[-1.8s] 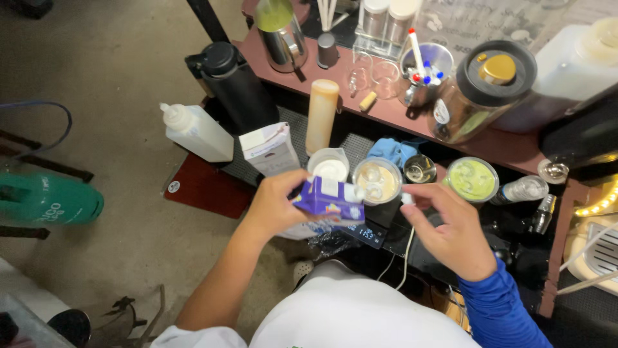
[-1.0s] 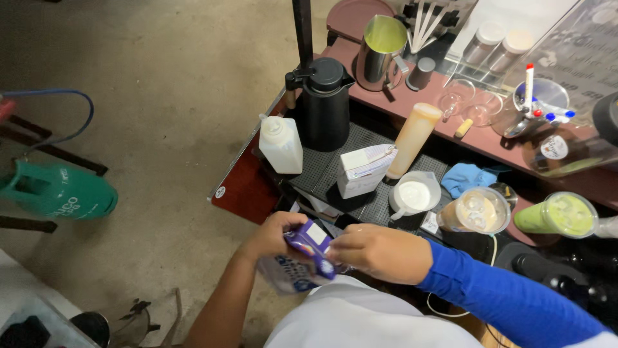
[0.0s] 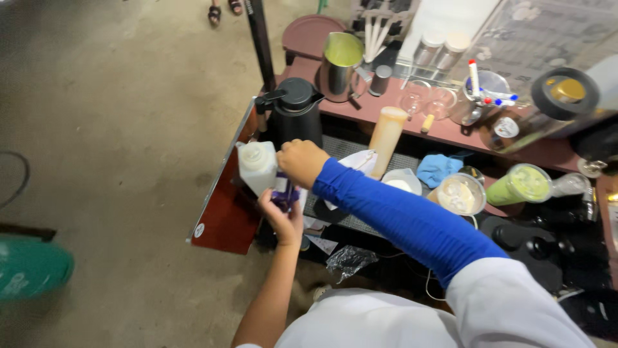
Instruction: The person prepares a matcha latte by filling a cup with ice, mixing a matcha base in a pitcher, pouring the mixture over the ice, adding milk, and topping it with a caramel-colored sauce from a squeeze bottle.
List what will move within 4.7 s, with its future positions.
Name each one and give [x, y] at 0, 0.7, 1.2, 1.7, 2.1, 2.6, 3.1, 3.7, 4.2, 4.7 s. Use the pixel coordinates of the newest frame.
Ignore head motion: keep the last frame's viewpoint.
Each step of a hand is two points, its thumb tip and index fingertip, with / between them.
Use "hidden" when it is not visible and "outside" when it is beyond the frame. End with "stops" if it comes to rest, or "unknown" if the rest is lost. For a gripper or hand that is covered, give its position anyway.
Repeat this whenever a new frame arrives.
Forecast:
purple cream carton: [287, 193] [282, 196] [320, 218] [395, 206] [393, 207] [339, 220] [279, 185] [272, 188] [292, 178] [292, 178]
clear plastic cup of iced milky drink: [458, 195] [458, 195] [458, 195] [458, 195] [458, 195] [458, 195] [458, 195] [458, 195] [437, 190] [436, 186]
left hand: [295, 195]/[272, 190] [292, 193]/[267, 187] [318, 224]/[296, 195] [404, 210]/[400, 173] [399, 208]/[393, 175] [344, 220]/[331, 186] [290, 190]/[264, 185] [278, 206]/[239, 196] [439, 221]/[425, 161] [438, 208]/[428, 152]
right hand: [293, 176]/[290, 162] [272, 172]/[289, 169] [347, 204]/[351, 189] [433, 189]/[434, 177] [452, 202]/[437, 188] [388, 207]/[373, 193] [268, 135]/[308, 148] [442, 302]/[446, 303] [486, 336]/[485, 329] [517, 341]/[513, 332]

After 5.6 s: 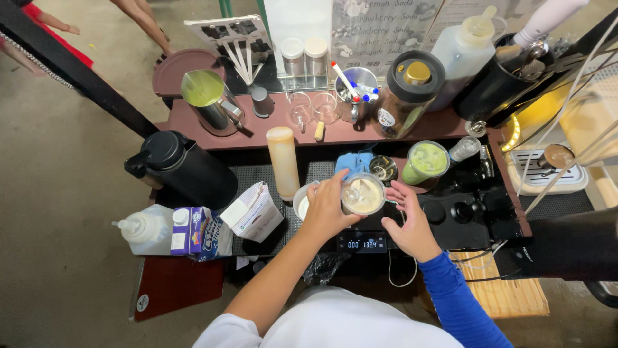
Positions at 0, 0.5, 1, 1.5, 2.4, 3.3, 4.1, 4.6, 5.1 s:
clear plastic cup of iced milky drink: [361, 195] [372, 205] stops
caramel sauce squeeze bottle: [284, 163] [284, 163] [301, 148] [373, 136] [304, 154] [346, 151] [402, 154] [398, 157] [389, 161]
left hand: [365, 219]/[346, 168] [319, 179]/[289, 147] [311, 141]/[283, 113] [392, 106]/[342, 80] [288, 146]/[287, 134] [363, 160]/[332, 137] [361, 183]/[341, 152] [387, 226]/[345, 186] [387, 221]/[349, 185]
right hand: [384, 220]/[392, 183] [456, 175]/[433, 175] [430, 188]/[420, 175] [369, 170]/[379, 114] [367, 171]/[367, 178] [376, 180]/[365, 164] [376, 180]/[383, 159] [373, 180]/[380, 162] [374, 192]/[377, 174]

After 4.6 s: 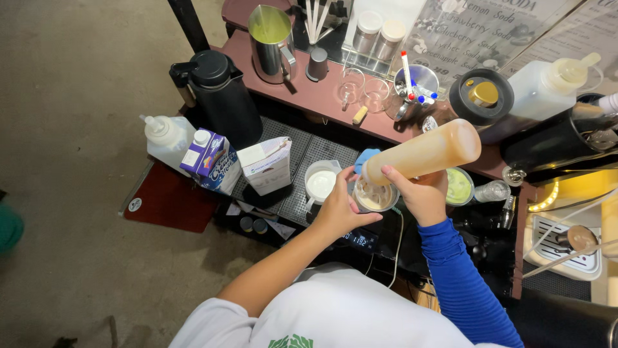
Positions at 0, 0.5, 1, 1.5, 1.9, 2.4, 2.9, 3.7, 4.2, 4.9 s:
caramel sauce squeeze bottle: [421, 155] [409, 157] [399, 147] [400, 150] [408, 153] [407, 149] [404, 159] [399, 148] [407, 145] [394, 152]
left hand: [378, 220]/[350, 167] [379, 215]/[354, 168] [379, 216]/[363, 175] [379, 217]/[364, 176] [378, 217]/[361, 171] stops
right hand: [385, 170]/[397, 155] [380, 182]/[388, 166] [383, 177]/[402, 139] [376, 174]/[391, 150] [378, 173]/[390, 159] [376, 171]/[385, 155] [383, 186]/[390, 159] [381, 173]/[394, 146] [379, 168]/[392, 151] [370, 180]/[376, 159]

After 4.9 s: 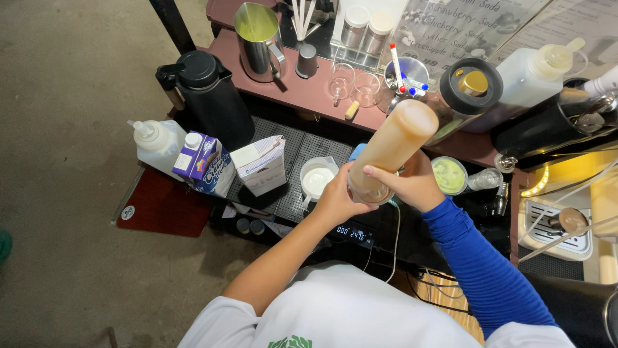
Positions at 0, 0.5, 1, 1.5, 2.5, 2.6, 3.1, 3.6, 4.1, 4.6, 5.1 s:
caramel sauce squeeze bottle: [394, 145] [400, 149] [402, 137] [407, 134] [398, 140] [397, 142] [397, 149] [393, 137] [391, 132] [415, 132] [448, 139]
right hand: [369, 174]/[375, 152] [384, 179]/[390, 152] [383, 167]/[401, 131] [382, 162]/[399, 135] [371, 165]/[379, 143] [370, 168]/[377, 145] [380, 176]/[385, 159] [386, 169]/[396, 136] [378, 161]/[388, 132] [386, 163]/[403, 135] [411, 164]/[426, 141]

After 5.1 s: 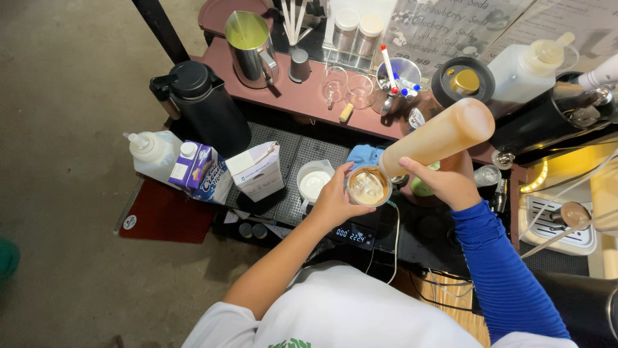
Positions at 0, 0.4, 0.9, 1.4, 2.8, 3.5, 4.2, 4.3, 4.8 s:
clear plastic cup of iced milky drink: [368, 187] [369, 186] [356, 190] stops
caramel sauce squeeze bottle: [436, 138] [459, 144] [451, 181] [452, 184] [453, 209] [453, 220] [456, 186] [451, 185] [444, 190]
left hand: [372, 211]/[351, 163] [374, 215]/[351, 157] [407, 222]/[396, 150] [359, 205]/[340, 149] [351, 186]/[344, 157] [356, 185]/[350, 156] [401, 208]/[387, 167] [403, 211]/[384, 158] [380, 221]/[378, 218]
right hand: [403, 164]/[416, 141] [422, 167]/[433, 149] [484, 182]/[421, 166] [454, 181]/[429, 166] [437, 207]/[439, 195] [424, 218]/[444, 201] [469, 188]/[435, 166] [470, 188]/[434, 167] [452, 189]/[425, 172]

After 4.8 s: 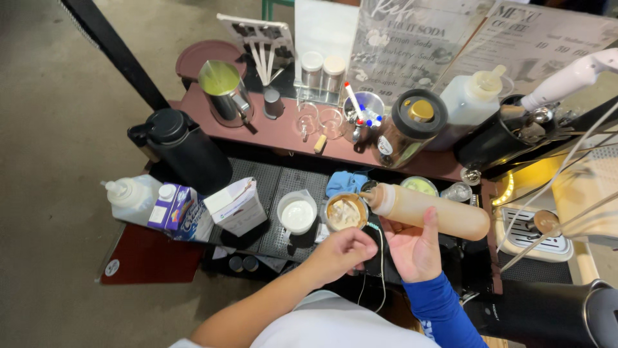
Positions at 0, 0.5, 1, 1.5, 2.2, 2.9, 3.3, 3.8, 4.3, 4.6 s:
caramel sauce squeeze bottle: [429, 212] [424, 245] [413, 261] [400, 261] [401, 266] [404, 270] [399, 267] [383, 267] [379, 263] [355, 216]
left hand: [371, 245]/[370, 242] [374, 218]/[390, 224] [386, 242]/[387, 227] [388, 248]/[381, 227] [389, 243]/[381, 231] [392, 244]/[382, 231] [380, 234]/[379, 211] [375, 220]/[386, 213] [372, 215]/[383, 216] [333, 170]/[357, 182]
right hand: [435, 210]/[410, 196] [386, 250]/[412, 213] [452, 239]/[443, 226] [390, 198]/[389, 186] [386, 211]/[365, 196] [386, 210]/[367, 197] [367, 205]/[353, 190] [381, 182]/[381, 180] [406, 182]/[397, 167] [409, 279]/[430, 208]

